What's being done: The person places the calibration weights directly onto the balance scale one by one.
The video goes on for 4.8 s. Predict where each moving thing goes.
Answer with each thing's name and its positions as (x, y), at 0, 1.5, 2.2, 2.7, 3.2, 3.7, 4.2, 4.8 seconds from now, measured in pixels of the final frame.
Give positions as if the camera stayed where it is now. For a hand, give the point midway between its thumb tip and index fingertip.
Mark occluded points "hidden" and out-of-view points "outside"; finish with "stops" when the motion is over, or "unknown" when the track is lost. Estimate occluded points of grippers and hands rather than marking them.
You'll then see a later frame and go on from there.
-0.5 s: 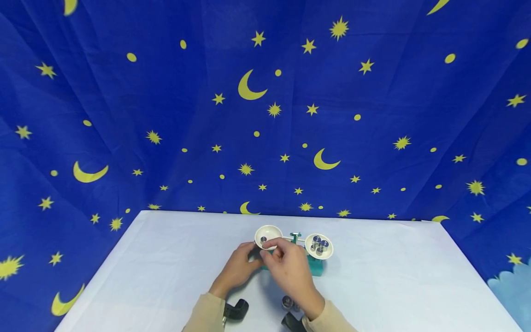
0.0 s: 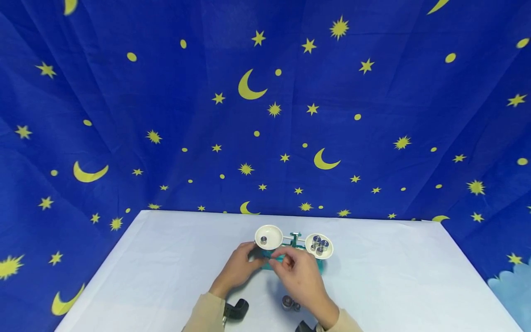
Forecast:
right hand: (268, 260) (282, 289) (282, 296) stops

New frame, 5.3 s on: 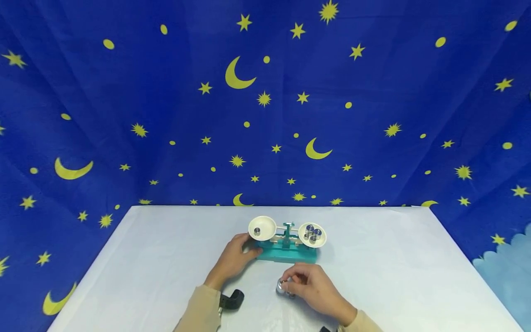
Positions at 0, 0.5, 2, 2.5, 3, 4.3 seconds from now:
large silver calibration weight: (281, 287) (284, 273) (265, 234) stops
right hand: (279, 284) (281, 272) (262, 233) (259, 230) (262, 230) (264, 232)

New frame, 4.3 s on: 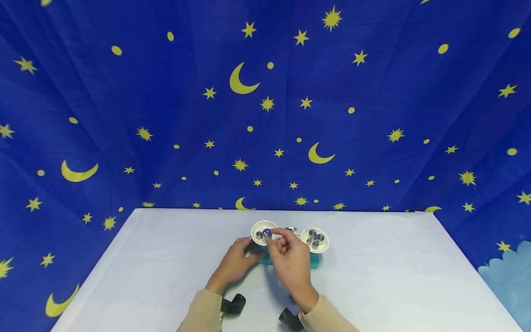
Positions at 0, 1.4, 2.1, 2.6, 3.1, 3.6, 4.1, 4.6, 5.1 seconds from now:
right hand: (267, 236) (288, 266) (293, 284) (291, 292) (290, 297) stops

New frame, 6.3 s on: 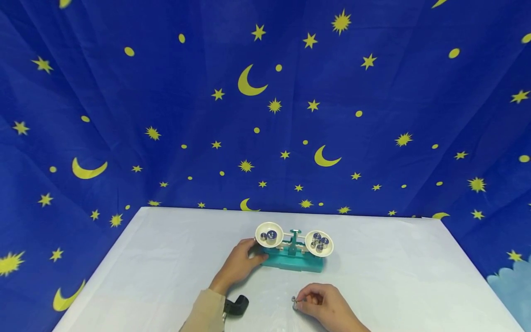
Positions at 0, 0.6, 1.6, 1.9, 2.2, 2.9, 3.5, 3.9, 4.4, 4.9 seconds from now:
small silver calibration weight: (295, 305) (296, 302) (295, 291) (294, 286) (293, 280) (290, 260) (284, 243) (280, 230) (277, 219) (273, 221)
right hand: (294, 303) (296, 300) (295, 290) (293, 286) (292, 281) (290, 260) (284, 242) (281, 229) (277, 218) (272, 220)

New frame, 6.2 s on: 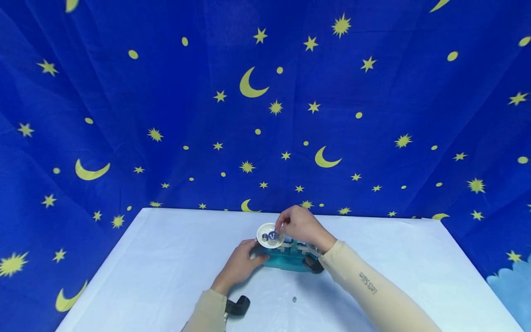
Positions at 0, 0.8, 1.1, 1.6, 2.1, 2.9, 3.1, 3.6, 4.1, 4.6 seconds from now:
right hand: (276, 232) (274, 223) (278, 222) (283, 233) (287, 252) (291, 274) (292, 278) (293, 286) (293, 290) (291, 295)

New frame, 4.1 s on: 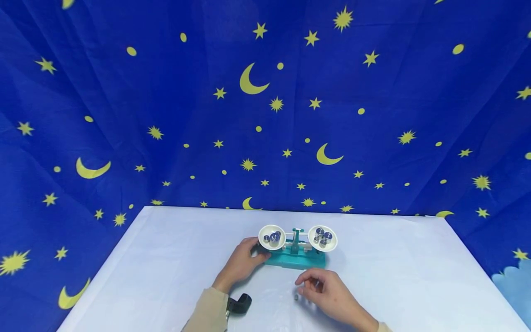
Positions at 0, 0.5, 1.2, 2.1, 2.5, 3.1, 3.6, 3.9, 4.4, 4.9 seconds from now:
tiny silver calibration weight: (296, 297) (296, 297) (296, 297) (295, 297) (295, 298) (294, 298) (294, 295) (295, 293) (295, 290) (290, 279)

